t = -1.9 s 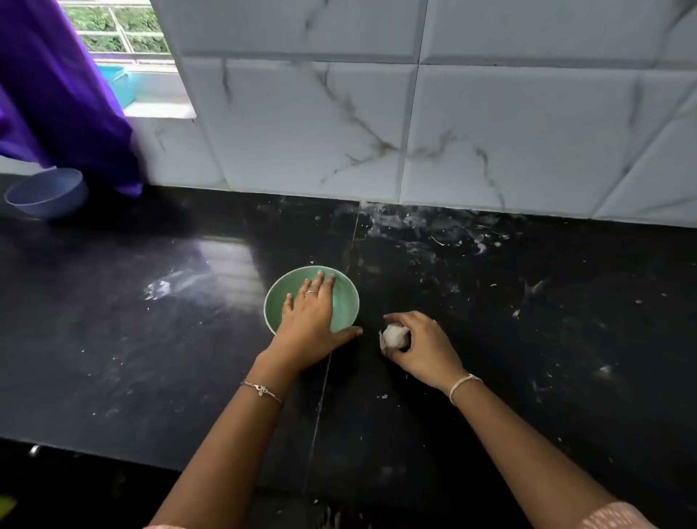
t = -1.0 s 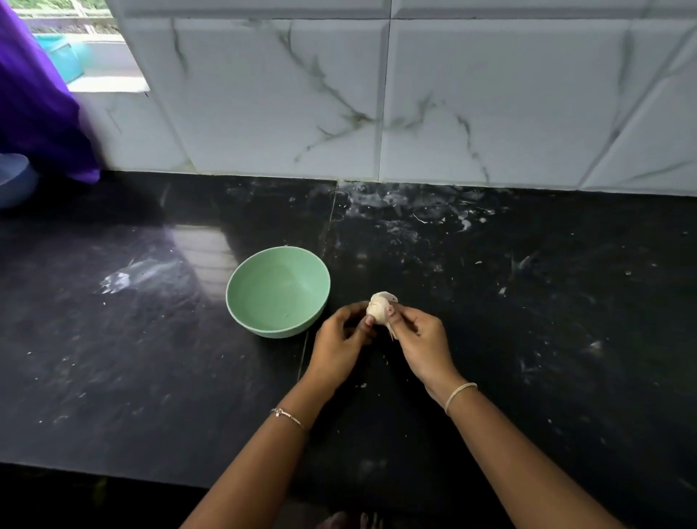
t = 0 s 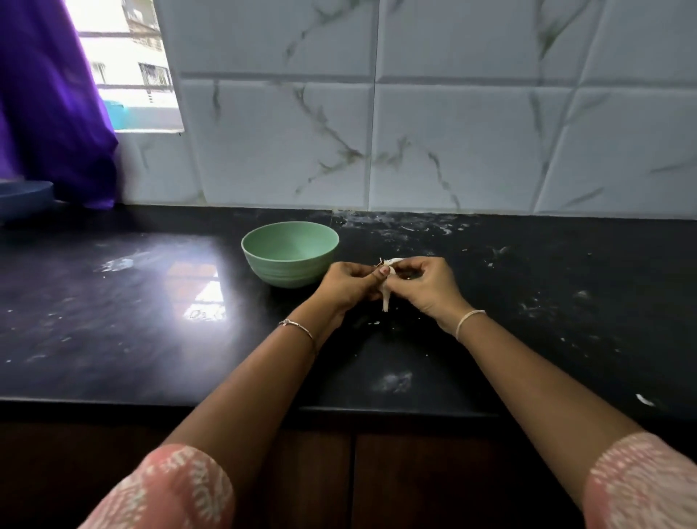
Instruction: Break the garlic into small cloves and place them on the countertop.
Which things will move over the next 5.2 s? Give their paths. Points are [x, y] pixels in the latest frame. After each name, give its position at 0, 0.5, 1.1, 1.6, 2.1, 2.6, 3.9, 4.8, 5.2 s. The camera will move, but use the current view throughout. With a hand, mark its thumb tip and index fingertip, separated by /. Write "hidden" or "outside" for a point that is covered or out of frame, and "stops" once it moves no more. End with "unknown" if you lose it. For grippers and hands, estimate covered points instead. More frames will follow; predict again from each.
white garlic bulb: [387, 274] [387, 262] [385, 268] [384, 267] [392, 267] [384, 259] [387, 264] [412, 252] [393, 254]
left hand: [387, 270]/[387, 278] [386, 261]/[385, 273] [385, 265]/[389, 274] [391, 266]/[389, 271] [380, 268]/[391, 274] [383, 263]/[389, 264] [382, 274]/[390, 264] [355, 276]/[372, 273] [392, 250]/[385, 250]
right hand: [383, 280]/[385, 271] [385, 270]/[378, 265] [387, 273]/[378, 263] [389, 271]/[380, 260] [411, 263]/[401, 259] [381, 260]/[382, 257] [386, 262]/[388, 263] [418, 247]/[406, 246] [379, 260]/[373, 255]

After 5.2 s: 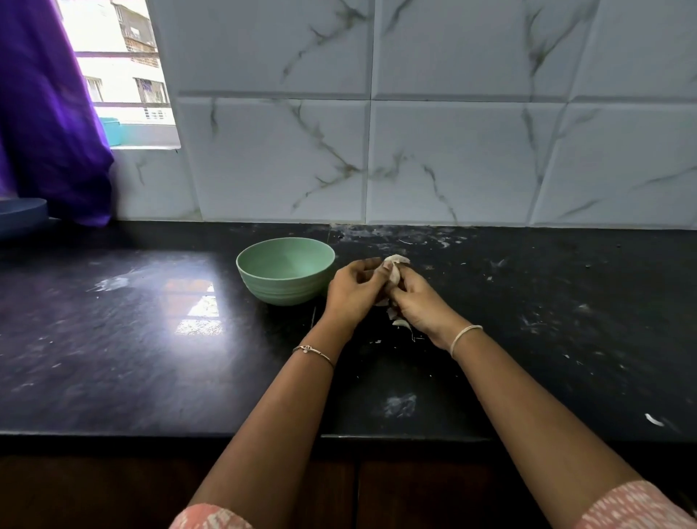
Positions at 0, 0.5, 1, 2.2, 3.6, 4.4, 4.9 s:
white garlic bulb: [393, 270] [383, 275] [382, 267] [382, 273] [381, 276] [391, 276] [377, 266]
left hand: [392, 266]/[384, 266] [376, 264]/[379, 274] [379, 260]/[383, 265] [388, 273]/[386, 275] [368, 272]/[383, 276] [383, 274]/[389, 270] [369, 266]/[378, 265]
right hand: [379, 277]/[372, 271] [382, 283]/[380, 259] [381, 278]/[382, 255] [380, 284]/[385, 277] [395, 281]/[388, 276] [399, 253]/[388, 266] [396, 262]/[391, 274]

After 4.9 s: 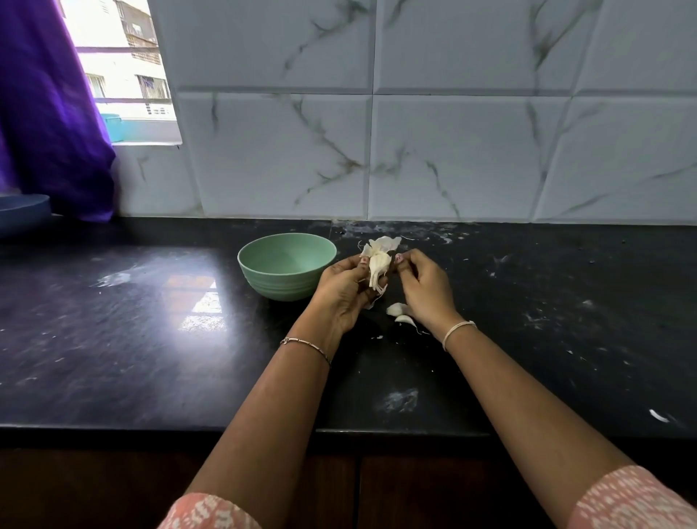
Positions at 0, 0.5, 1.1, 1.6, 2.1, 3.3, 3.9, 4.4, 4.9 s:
white garlic bulb: [379, 262] [387, 264] [386, 270] [397, 270] [406, 271] [400, 263] [397, 258] [391, 260] [389, 273]
left hand: [371, 261]/[379, 260] [380, 264]/[383, 262] [373, 263]/[379, 271] [370, 265]/[375, 270] [365, 273]/[363, 275] [385, 272]/[392, 262] [402, 263]/[389, 261] [404, 260]/[393, 264] [395, 291]/[390, 275]
right hand: [398, 258]/[393, 269] [394, 252]/[384, 255] [394, 257]/[382, 269] [403, 264]/[398, 276] [406, 267]/[393, 268] [393, 268]/[392, 269] [389, 265]/[393, 252] [396, 264]/[383, 267] [388, 267]/[386, 276]

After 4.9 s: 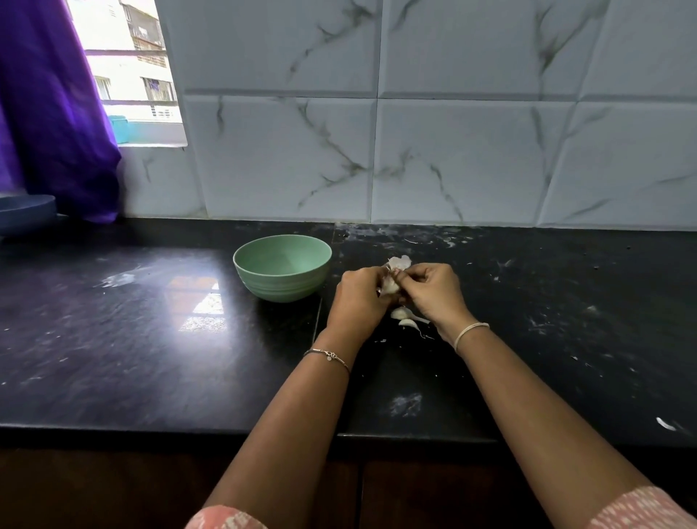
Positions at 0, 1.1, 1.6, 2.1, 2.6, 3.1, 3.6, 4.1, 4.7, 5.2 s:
white garlic bulb: [393, 276] [392, 264] [393, 266] [392, 263] [386, 266] [388, 266] [378, 271] [386, 264] [389, 274] [393, 271]
left hand: [399, 294]/[394, 278] [390, 267]/[392, 269] [381, 258]/[386, 270] [393, 257]/[388, 264] [394, 263]/[388, 265] [390, 265]/[386, 265] [372, 260]/[377, 267] [393, 266]/[387, 266] [375, 267]/[379, 264] [387, 264]/[387, 266]
right hand: [392, 270]/[390, 279] [395, 269]/[389, 264] [402, 270]/[393, 261] [390, 267]/[391, 262] [386, 272]/[387, 263] [388, 275]/[391, 266] [397, 278]/[397, 267] [387, 270]/[387, 267] [384, 276]/[384, 271] [394, 269]/[393, 266]

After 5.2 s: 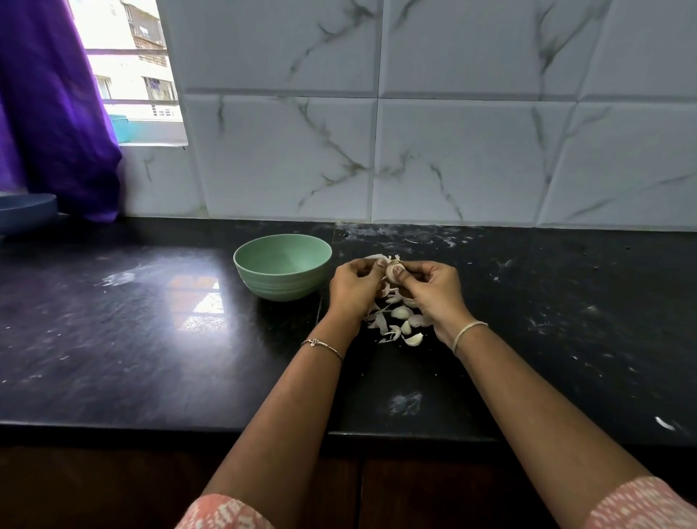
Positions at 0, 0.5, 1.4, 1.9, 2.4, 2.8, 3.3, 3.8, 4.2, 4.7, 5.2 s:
white garlic bulb: [393, 270] [393, 268] [388, 272] [391, 273] [384, 268] [388, 267] [396, 261] [400, 265] [403, 266] [398, 267] [376, 261]
left hand: [387, 263]/[387, 265] [384, 270]/[388, 273] [383, 251]/[380, 279] [385, 250]/[381, 275] [371, 244]/[377, 278] [369, 243]/[377, 278] [392, 248]/[387, 270] [396, 250]/[384, 269] [396, 251]/[393, 273] [394, 257]/[382, 266] [357, 242]/[362, 262]
right hand: [394, 269]/[393, 265] [395, 265]/[390, 269] [386, 269]/[383, 276] [393, 263]/[389, 279] [404, 253]/[385, 268] [377, 267]/[376, 271] [397, 250]/[380, 262] [394, 251]/[387, 267] [398, 249]/[394, 258] [397, 255]/[389, 259] [394, 273]/[389, 288]

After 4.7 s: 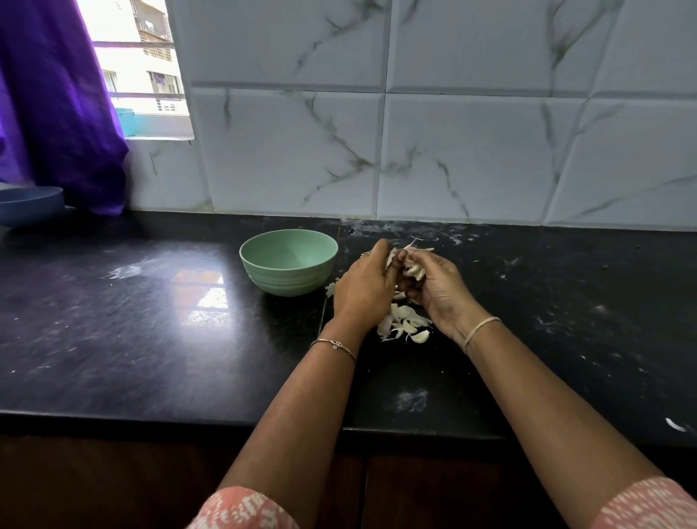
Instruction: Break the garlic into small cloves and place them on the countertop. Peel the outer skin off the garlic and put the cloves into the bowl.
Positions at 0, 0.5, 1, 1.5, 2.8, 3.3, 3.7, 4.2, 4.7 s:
white garlic bulb: [406, 263] [383, 257] [376, 240] [421, 267] [404, 309] stops
left hand: [400, 253]/[389, 262] [364, 238]/[369, 258] [362, 235]/[366, 252] [408, 273]/[395, 253] [363, 303]/[364, 294] [371, 280]/[367, 273] [425, 285]/[420, 275] [332, 278]/[350, 267] [325, 296]/[337, 291]
right hand: [404, 252]/[396, 255] [400, 269]/[395, 285] [383, 275]/[384, 261] [438, 258]/[438, 254] [462, 284]/[450, 264] [468, 275]/[473, 281] [426, 272]/[424, 270] [482, 278]/[479, 278] [407, 269]/[397, 265]

